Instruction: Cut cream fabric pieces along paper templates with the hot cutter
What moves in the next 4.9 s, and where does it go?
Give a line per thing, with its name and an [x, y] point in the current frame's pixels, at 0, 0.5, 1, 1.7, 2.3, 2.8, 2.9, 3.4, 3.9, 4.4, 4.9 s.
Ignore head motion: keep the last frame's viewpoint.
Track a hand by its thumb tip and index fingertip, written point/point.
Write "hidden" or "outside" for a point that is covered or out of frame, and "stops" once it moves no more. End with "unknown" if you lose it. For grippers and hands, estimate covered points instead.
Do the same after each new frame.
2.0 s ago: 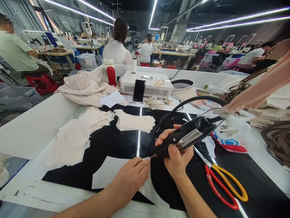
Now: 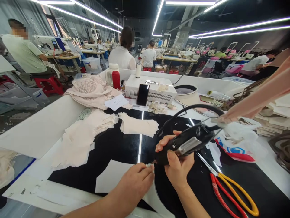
black handheld hot cutter: [185, 144] [185, 144] [191, 156] [210, 164] [209, 165] [217, 171] [215, 173] [214, 174] [214, 175] [201, 160] [190, 158]
cream fabric piece: [118, 177] [113, 175] [109, 174] [116, 169] [116, 169] [115, 169] [115, 169] [114, 168] [112, 169] stops
right hand: [167, 148]/[175, 135] [170, 146]/[176, 135] [168, 156]/[179, 144] [184, 167]/[193, 152] [182, 169]/[192, 153] [188, 174]/[195, 157] [187, 176]/[195, 159] [185, 178]/[193, 160] [184, 176]/[193, 159] [176, 164]/[184, 148] [168, 159]/[176, 147]

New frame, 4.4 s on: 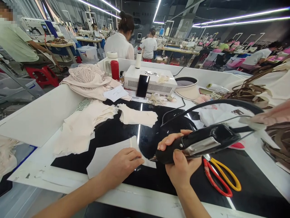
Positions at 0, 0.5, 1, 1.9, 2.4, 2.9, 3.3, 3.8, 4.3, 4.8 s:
black handheld hot cutter: [198, 143] [187, 141] [195, 145] [194, 152] [192, 152] [198, 153] [194, 151] [192, 151] [206, 153] [198, 154]
left hand: [139, 162]/[144, 163] [140, 162]/[145, 163] [139, 162]/[145, 163] [138, 161]/[145, 162] [142, 164]/[146, 164] [145, 161]/[146, 165] [146, 162]/[146, 164] stops
right hand: [174, 147]/[182, 134] [166, 143]/[174, 133] [172, 145]/[182, 135] [169, 157]/[179, 140] [169, 155]/[179, 139] [173, 157]/[183, 141] [170, 154]/[180, 139] [169, 154]/[178, 140] [179, 155]/[188, 141] [174, 151]/[184, 141]

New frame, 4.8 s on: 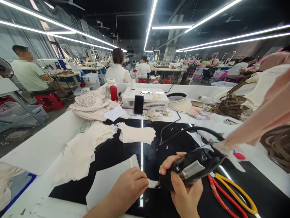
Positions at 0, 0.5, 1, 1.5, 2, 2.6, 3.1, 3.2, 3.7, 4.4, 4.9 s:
black handheld hot cutter: [190, 168] [187, 152] [188, 151] [185, 150] [178, 147] [174, 145] [173, 145] [174, 145] [176, 146] [175, 152] [176, 157]
cream fabric piece: [113, 178] [132, 172] [137, 199] [135, 197] [135, 197] [133, 196] [132, 196] [131, 197] [131, 197] [132, 199] [132, 201]
left hand: [150, 183]/[149, 186] [131, 177]/[137, 180] [140, 186]/[145, 188] [147, 190]/[150, 175] [147, 188]/[152, 171] [143, 186]/[149, 170] [143, 186]/[150, 171] [142, 186]/[149, 171] [142, 187]/[150, 170] [143, 188]/[150, 170] [141, 188]/[152, 167]
right hand: [170, 168]/[177, 157] [172, 152]/[178, 144] [171, 154]/[179, 145] [166, 153]/[173, 143] [160, 153]/[167, 146] [156, 151]/[163, 147] [156, 151]/[162, 148] [157, 151]/[163, 147] [157, 151]/[165, 145] [158, 156]/[161, 150] [156, 163]/[163, 153]

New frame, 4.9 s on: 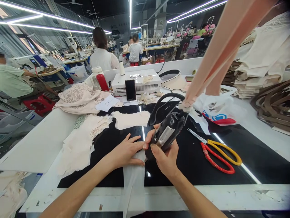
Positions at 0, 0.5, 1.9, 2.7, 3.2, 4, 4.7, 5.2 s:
black handheld hot cutter: [167, 133] [167, 131] [177, 139] [189, 143] [165, 124] [153, 119] [156, 123] [166, 124]
cream fabric piece: [135, 177] [134, 176] [123, 172] [125, 171] [128, 173] [131, 172] [129, 172] [128, 172]
left hand: [142, 166]/[150, 147] [143, 167]/[150, 149] [133, 150]/[142, 148] [133, 150]/[140, 152] [134, 153]/[142, 152] [136, 154]/[141, 152] [132, 155]/[140, 156] [131, 154]/[139, 154]
right hand: [148, 142]/[155, 131] [149, 140]/[156, 129] [157, 146]/[164, 132] [164, 154]/[169, 137] [150, 131]/[157, 119] [139, 125]/[146, 116] [142, 130]/[149, 119] [149, 131]/[156, 120]

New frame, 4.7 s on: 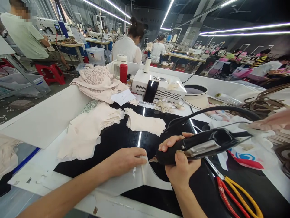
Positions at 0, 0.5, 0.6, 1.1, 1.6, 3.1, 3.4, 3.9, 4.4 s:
black handheld hot cutter: [198, 146] [214, 153] [221, 159] [242, 189] [227, 170] [205, 160] [234, 188] [239, 191] [226, 179]
cream fabric piece: [130, 178] [129, 177] [130, 177] [131, 175] [131, 177] [130, 177] [130, 177] [123, 172] [122, 172]
left hand: [137, 160]/[145, 165] [137, 159]/[145, 162] [138, 159]/[147, 162] [139, 165]/[150, 170] [136, 167]/[148, 172] [136, 168]/[146, 173] [136, 168]/[146, 173] [149, 183]/[158, 186] [148, 186]/[156, 187]
right hand: [175, 147]/[184, 135] [186, 151]/[195, 140] [192, 156]/[200, 144] [203, 181]/[215, 167] [194, 167]/[206, 156] [176, 159]/[188, 153] [201, 189]/[209, 167] [206, 194]/[213, 170] [201, 183]/[204, 161]

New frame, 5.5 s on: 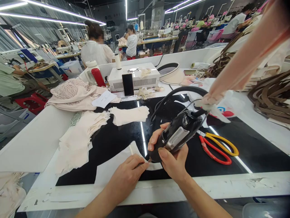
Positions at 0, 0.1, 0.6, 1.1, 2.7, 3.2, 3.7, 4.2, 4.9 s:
black handheld hot cutter: [177, 135] [177, 135] [176, 135] [178, 136] [156, 131] [166, 115] [186, 113] stops
cream fabric piece: [118, 164] [118, 164] [118, 166] [117, 166] hidden hidden [133, 146] [124, 120] [131, 118]
right hand: [157, 147]/[161, 129] [158, 147]/[162, 129] [157, 146]/[162, 128] [157, 149]/[163, 131] [142, 142]/[148, 128] [171, 139]/[174, 133] [127, 159]/[133, 149] [129, 116]/[129, 118] [141, 110]/[140, 109]

